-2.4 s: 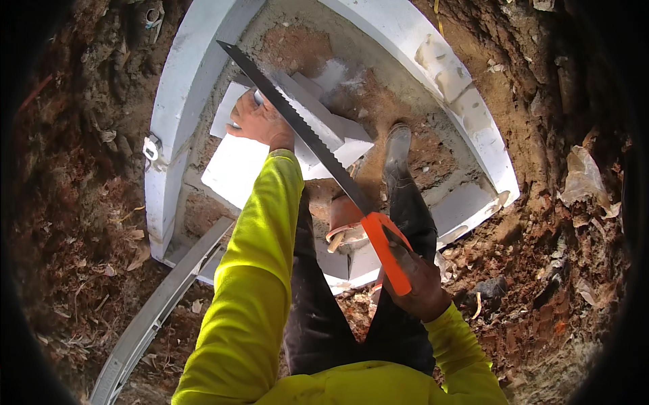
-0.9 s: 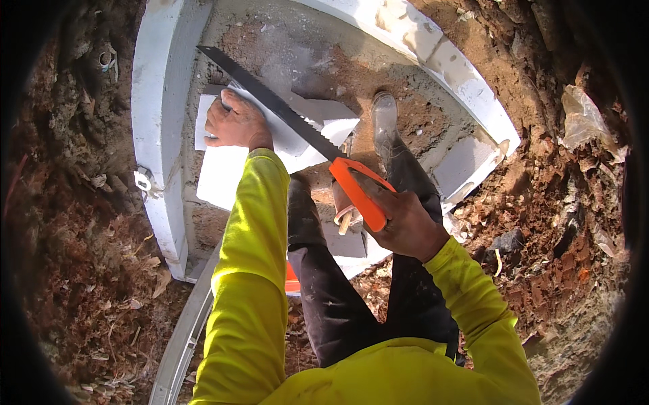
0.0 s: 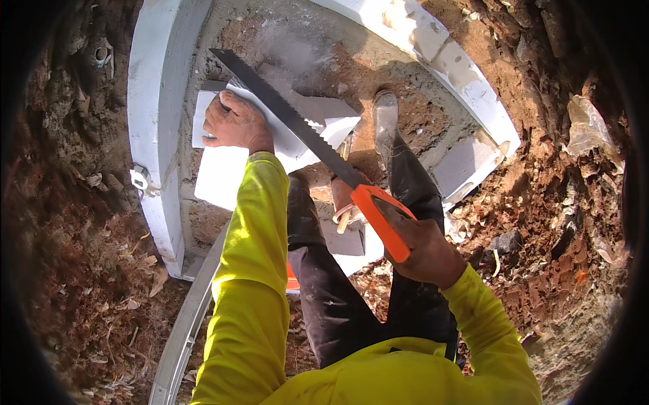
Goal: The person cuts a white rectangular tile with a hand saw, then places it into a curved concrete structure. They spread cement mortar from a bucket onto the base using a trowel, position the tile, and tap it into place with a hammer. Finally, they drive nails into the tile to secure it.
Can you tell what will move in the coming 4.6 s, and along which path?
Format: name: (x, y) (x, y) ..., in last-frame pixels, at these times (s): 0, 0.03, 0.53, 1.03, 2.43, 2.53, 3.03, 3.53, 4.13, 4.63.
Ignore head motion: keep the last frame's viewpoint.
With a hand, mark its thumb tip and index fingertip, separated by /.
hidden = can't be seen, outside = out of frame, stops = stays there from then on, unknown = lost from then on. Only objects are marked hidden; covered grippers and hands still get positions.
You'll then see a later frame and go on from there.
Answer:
hand saw with orange handle: (322, 150) (316, 143) (335, 164) (306, 123) (338, 147) (313, 114) (339, 132) (318, 133) (299, 118) (313, 133)
right hand: (385, 247)/(375, 207) (382, 242)/(371, 203) (384, 241)/(379, 207) (367, 218)/(353, 174) (378, 214)/(370, 179) (365, 197)/(354, 160) (388, 198)/(383, 166) (397, 215)/(393, 187) (391, 189)/(373, 156) (405, 203)/(387, 167)

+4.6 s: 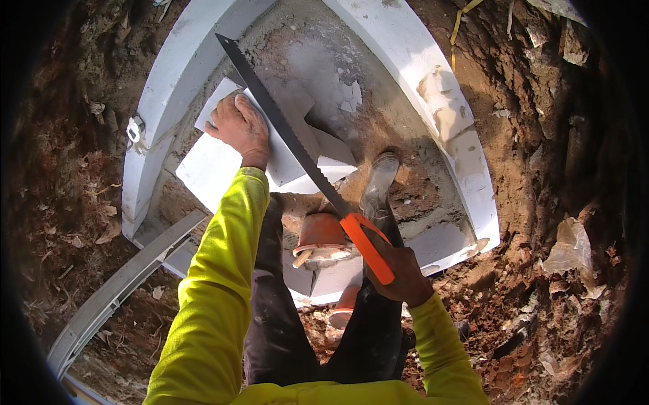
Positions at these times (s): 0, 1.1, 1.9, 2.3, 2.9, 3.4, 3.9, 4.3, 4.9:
hand saw with orange handle: (309, 165) (312, 178) (310, 159) (307, 146) (303, 132) (318, 160) (318, 149) (356, 118) (365, 117)
left hand: (242, 96)/(241, 93) (242, 98)/(242, 95) (244, 94)/(245, 91) (244, 95)/(244, 92) (243, 94)/(243, 91) (240, 96)/(241, 92) (243, 98)/(245, 93) (234, 92)/(232, 84) (224, 137)/(219, 120)
right hand: (367, 264)/(364, 226) (355, 281)/(356, 247) (351, 258)/(352, 224) (343, 254)/(345, 222) (335, 228)/(338, 194) (350, 237)/(352, 204) (349, 222)/(349, 193) (389, 194)/(388, 179) (367, 171)/(378, 147)

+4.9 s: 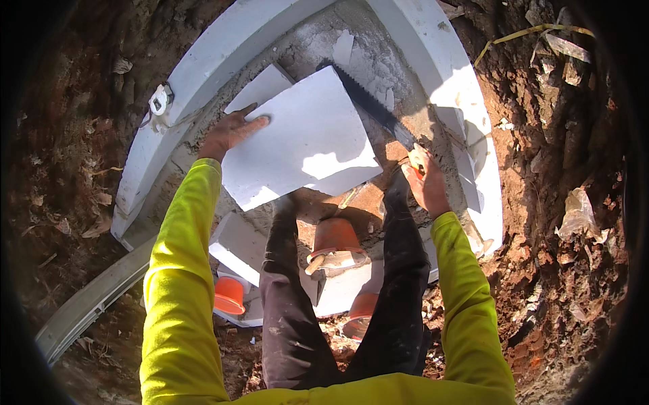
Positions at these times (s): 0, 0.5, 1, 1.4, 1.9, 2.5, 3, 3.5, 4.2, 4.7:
hand saw with orange handle: (390, 124) (387, 116) (387, 116) (387, 116) (378, 116) (425, 201) (408, 230) (401, 211) (383, 164) (381, 167)
white rectangular block: (296, 140) (291, 152) (293, 154) (304, 169) (322, 184) (296, 150) (279, 146) (277, 145) (282, 145) (276, 148)
left hand: (268, 120)/(255, 107) (267, 192)/(258, 139) (266, 191)/(241, 138) (278, 224)/(248, 173) (298, 225)/(274, 187) (281, 199)/(264, 135) (323, 123)/(284, 91) (320, 105)/(287, 94) (323, 109)/(291, 94) (325, 108)/(287, 95)
right hand: (406, 167)/(415, 146) (355, 152)/(372, 135) (363, 152)/(379, 137) (368, 167)/(368, 157) (412, 177)/(421, 165) (437, 255)/(446, 249) (420, 326)/(433, 309) (428, 326)/(442, 315) (424, 280)/(435, 273) (420, 268)/(427, 254)

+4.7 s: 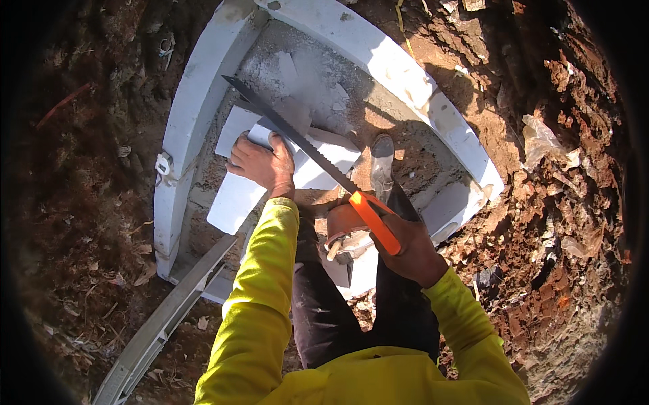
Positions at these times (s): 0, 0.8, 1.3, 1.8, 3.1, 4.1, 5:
hand saw with orange handle: (324, 164) (331, 163) (323, 123) (324, 146) (358, 104) (335, 183) (335, 183)
white rectangular block: (251, 174) (252, 172) (262, 162) (253, 170) (258, 170) (206, 258) (197, 247)
left hand: (276, 133)/(246, 134) (274, 136)/(246, 137) (280, 132)/(252, 132) (276, 134)/(248, 133) (266, 200)/(222, 170) (233, 269)/(201, 276) (212, 246)/(193, 263)
right hand: (373, 235)/(376, 223) (374, 217)/(374, 202) (359, 169)/(362, 160) (378, 213)/(376, 200) (410, 155)/(407, 140) (398, 241)/(395, 225) (403, 250)/(404, 234)

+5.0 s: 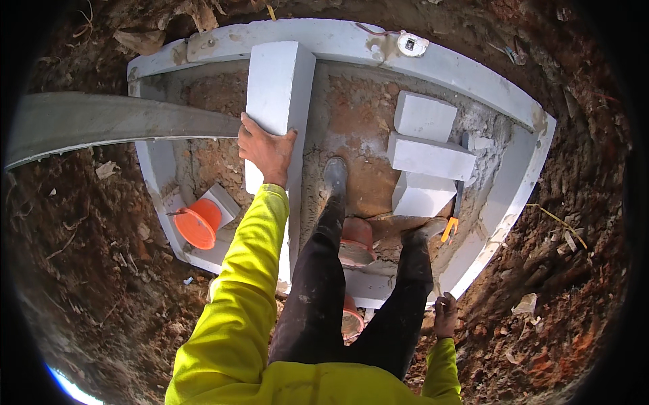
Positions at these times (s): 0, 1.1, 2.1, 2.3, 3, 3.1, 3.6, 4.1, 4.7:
left hand: (291, 135)/(241, 116) (301, 126)/(259, 111) (305, 177)/(262, 160) (298, 175)/(260, 159) (300, 178)/(262, 161) (302, 176)/(264, 162) (304, 182)/(258, 171) (302, 170)/(258, 168) (306, 165)/(267, 151)
right hand: (437, 302)/(444, 293) (428, 257)/(433, 246) (290, 68)/(312, 67) (290, 67)/(308, 69) (277, 38)/(285, 50) (276, 33)/(285, 47) (283, 48)/(284, 53) (283, 108)/(264, 85) (300, 109)/(278, 77)

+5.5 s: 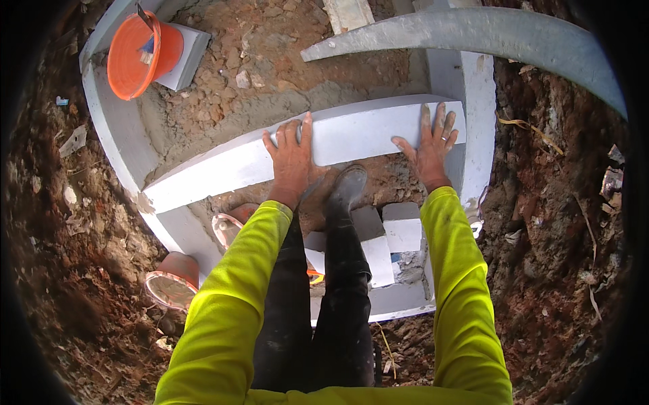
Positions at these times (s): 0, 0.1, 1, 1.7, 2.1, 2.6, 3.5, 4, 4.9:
white rectangular block: (385, 130) (386, 129) (365, 124) (382, 132) (397, 199) (192, 194) (228, 97) stops
orange mortar bucket: (233, 225) (233, 225) (233, 225) (233, 225) (233, 225) (233, 225) (233, 232) (191, 306) outside
wooden-handled trowel: hidden hidden (220, 226) (220, 226) (220, 226) (220, 226) (220, 226) (244, 262) (334, 285)
left hand: (326, 170)/(308, 114) (322, 170)/(307, 115) (307, 177)/(289, 129) (328, 164)/(334, 119) (323, 254)/(332, 208) (192, 287)/(140, 273) (252, 253)/(248, 249) (217, 316)/(211, 308) (285, 360)/(274, 369)
right hand: (393, 140)/(425, 107) (392, 140)/(425, 106) (312, 112)/(318, 83) (411, 145)/(376, 114) (431, 233)/(395, 198) (270, 216)/(179, 176) (198, 166)/(179, 145) (258, 282)/(252, 269) (337, 317)/(337, 297)

